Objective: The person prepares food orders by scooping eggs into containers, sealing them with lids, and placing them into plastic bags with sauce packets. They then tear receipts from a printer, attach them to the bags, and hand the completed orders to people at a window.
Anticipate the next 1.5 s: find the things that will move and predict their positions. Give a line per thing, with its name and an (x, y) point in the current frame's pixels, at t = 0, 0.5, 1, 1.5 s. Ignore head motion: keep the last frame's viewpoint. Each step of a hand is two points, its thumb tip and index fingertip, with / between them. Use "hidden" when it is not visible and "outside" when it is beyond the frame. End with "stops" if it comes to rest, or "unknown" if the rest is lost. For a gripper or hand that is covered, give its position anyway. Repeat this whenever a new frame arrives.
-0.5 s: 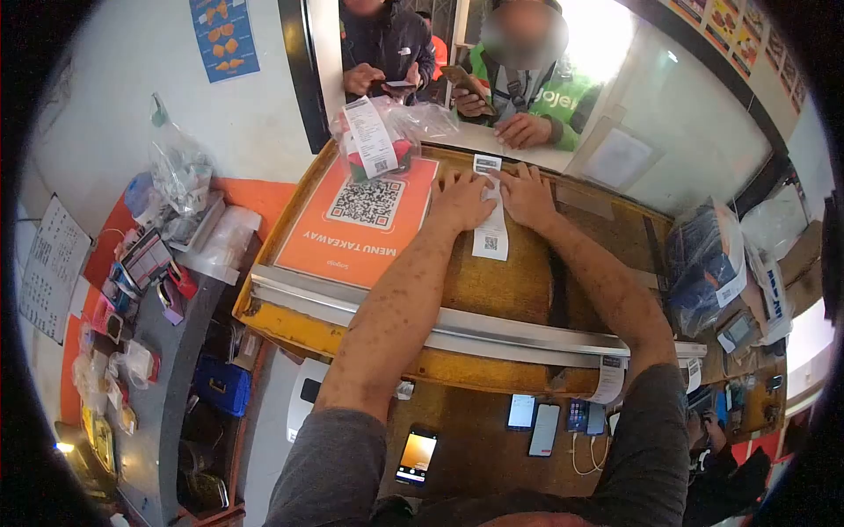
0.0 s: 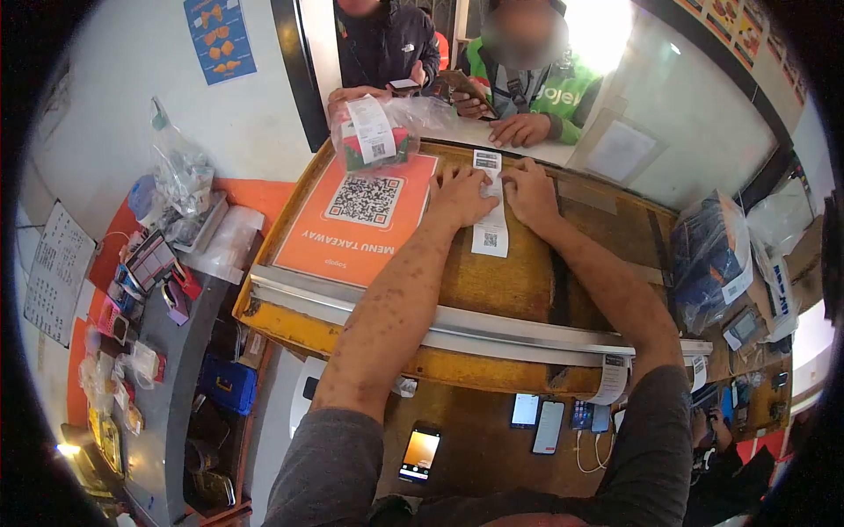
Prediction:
left hand: (493, 203)/(486, 183) (493, 204)/(476, 190) (497, 208)/(487, 178) (519, 212)/(509, 187)
right hand: (509, 184)/(503, 169) (512, 184)/(503, 179) (646, 487)/(636, 468) (589, 513)/(586, 504)

